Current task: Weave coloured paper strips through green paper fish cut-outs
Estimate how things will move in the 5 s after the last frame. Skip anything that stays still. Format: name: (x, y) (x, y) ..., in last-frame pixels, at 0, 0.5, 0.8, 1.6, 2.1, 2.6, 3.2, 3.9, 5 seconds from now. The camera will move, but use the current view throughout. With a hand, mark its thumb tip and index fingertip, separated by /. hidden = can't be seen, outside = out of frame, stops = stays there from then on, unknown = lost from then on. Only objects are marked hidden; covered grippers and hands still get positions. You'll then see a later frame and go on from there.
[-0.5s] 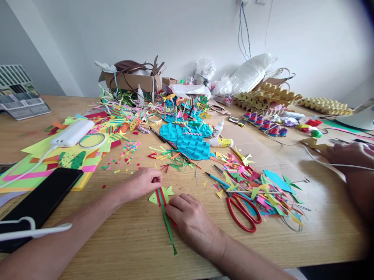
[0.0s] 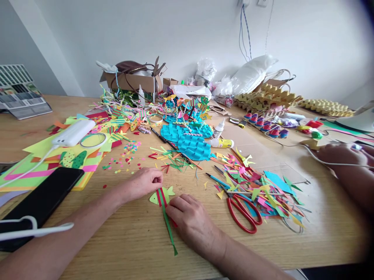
long red paper strip: (165, 202) (165, 202) (165, 203) (166, 204) (168, 215) (171, 225) (165, 207) (166, 207) (167, 213)
left hand: (160, 183)/(158, 188) (160, 183)/(158, 188) (160, 184)/(157, 188) (159, 184)/(160, 185) (158, 177)/(162, 182) (157, 222)/(173, 214) (160, 228)/(173, 220) (162, 235)/(173, 220) (138, 218)/(164, 207)
right hand: (168, 212)/(169, 216) (167, 213)/(169, 216) (168, 213)/(170, 217) (169, 217)/(169, 219) (193, 229)/(180, 237) (173, 197)/(167, 202) (168, 195)/(165, 200) (166, 192)/(164, 197) (171, 192)/(165, 198)

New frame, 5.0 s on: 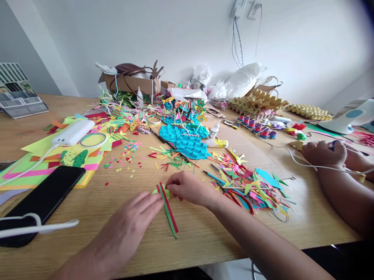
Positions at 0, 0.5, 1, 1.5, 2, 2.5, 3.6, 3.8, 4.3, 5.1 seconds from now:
left hand: (141, 212)/(166, 202) (150, 182)/(163, 180) (149, 184)/(162, 183) (153, 185)/(163, 187) (153, 185)/(163, 187) (151, 185)/(163, 186) (155, 187)/(164, 190) stops
right hand: (171, 188)/(166, 194) (169, 195)/(169, 201) (174, 205)/(167, 211) (175, 201)/(165, 203) (168, 202)/(159, 202) (168, 206)/(159, 205) (178, 211)/(168, 209) (176, 209)/(168, 209) (176, 208)/(168, 207) (182, 209)/(175, 211)

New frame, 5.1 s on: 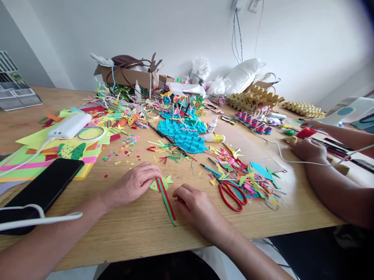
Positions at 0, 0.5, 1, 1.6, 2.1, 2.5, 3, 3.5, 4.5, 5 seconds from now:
long red paper strip: (167, 198) (170, 207) (171, 209) (171, 210) (167, 199) stops
long green paper strip: (166, 203) (166, 203) (176, 204) (171, 190) (172, 187) (173, 188) (172, 187) (187, 179) (181, 212) (173, 193)
left hand: (155, 179)/(163, 182) (163, 202)/(164, 204) (167, 197)/(167, 201) (162, 193)/(165, 195) (154, 195)/(162, 191) (157, 196)/(163, 192) (157, 196)/(163, 193) (153, 196)/(162, 193) (175, 189)/(164, 196) (170, 174)/(164, 177)
right hand: (180, 199)/(173, 201) (180, 199)/(175, 200) (176, 198)/(171, 198) (168, 197)/(170, 202) (170, 195)/(170, 202) (171, 196)/(170, 201) (170, 197)/(169, 201) (180, 187)/(179, 192) (187, 212)/(176, 214) (176, 195)/(172, 198)

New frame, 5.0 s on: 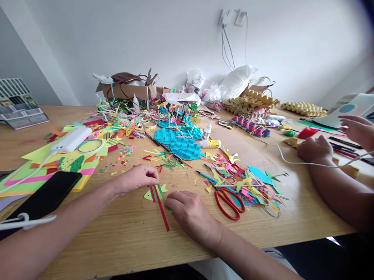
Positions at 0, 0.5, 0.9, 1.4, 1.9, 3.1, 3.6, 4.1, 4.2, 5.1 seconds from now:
left hand: (163, 183)/(157, 186) (158, 181)/(155, 185) (157, 182)/(155, 186) (157, 182)/(155, 186) (156, 182)/(155, 185) (156, 181)/(154, 185) (155, 182)/(155, 184) (155, 177)/(158, 180) (154, 173)/(159, 175) (157, 215)/(167, 212)
right hand: (168, 204)/(165, 208) (166, 204)/(165, 210) (166, 205)/(163, 210) (166, 205)/(162, 209) (166, 204)/(163, 209) (166, 204)/(162, 210) (167, 206)/(164, 212) (164, 228)/(167, 227) (168, 226)/(170, 229) (162, 190)/(161, 196)

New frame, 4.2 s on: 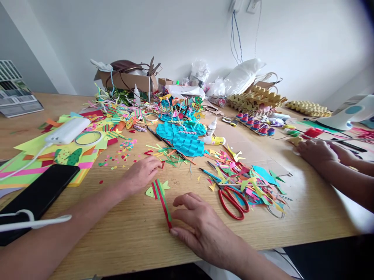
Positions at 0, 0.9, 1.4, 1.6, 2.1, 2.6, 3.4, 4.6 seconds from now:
left hand: (156, 169)/(161, 171) (159, 213)/(169, 209) (159, 216)/(169, 211) (159, 216)/(169, 211) (160, 217)/(169, 212) (160, 219)/(170, 214) (156, 230)/(161, 230) (158, 214)/(161, 224)
right hand: (171, 226)/(173, 228) (164, 187)/(163, 193) (162, 179)/(160, 183) (163, 182)/(161, 188) (164, 185)/(163, 191) (162, 183)/(161, 188) (177, 207)/(173, 213) (178, 210)/(168, 216)

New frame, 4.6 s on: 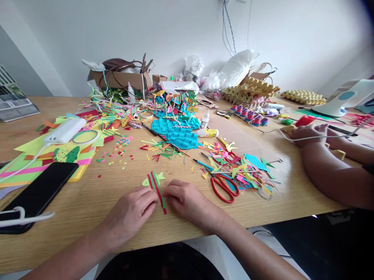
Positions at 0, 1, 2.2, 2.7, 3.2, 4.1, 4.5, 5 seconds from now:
long green paper strip: (161, 191) (161, 191) (161, 191) (161, 191) (158, 183) (157, 182) (158, 182) (160, 188)
left hand: (153, 201)/(156, 210) (153, 205)/(161, 209) (156, 206)/(160, 212) (153, 201)/(164, 204) (160, 206)/(162, 210) (162, 200)/(162, 207) (162, 199)/(164, 204) (159, 195)/(162, 203)
right hand: (172, 197)/(163, 203) (168, 225)/(165, 219) (172, 228)/(166, 224) (162, 246)/(157, 221) (162, 240)/(156, 216) (174, 221)/(167, 205) (168, 202)/(164, 200) (171, 203)/(163, 196)

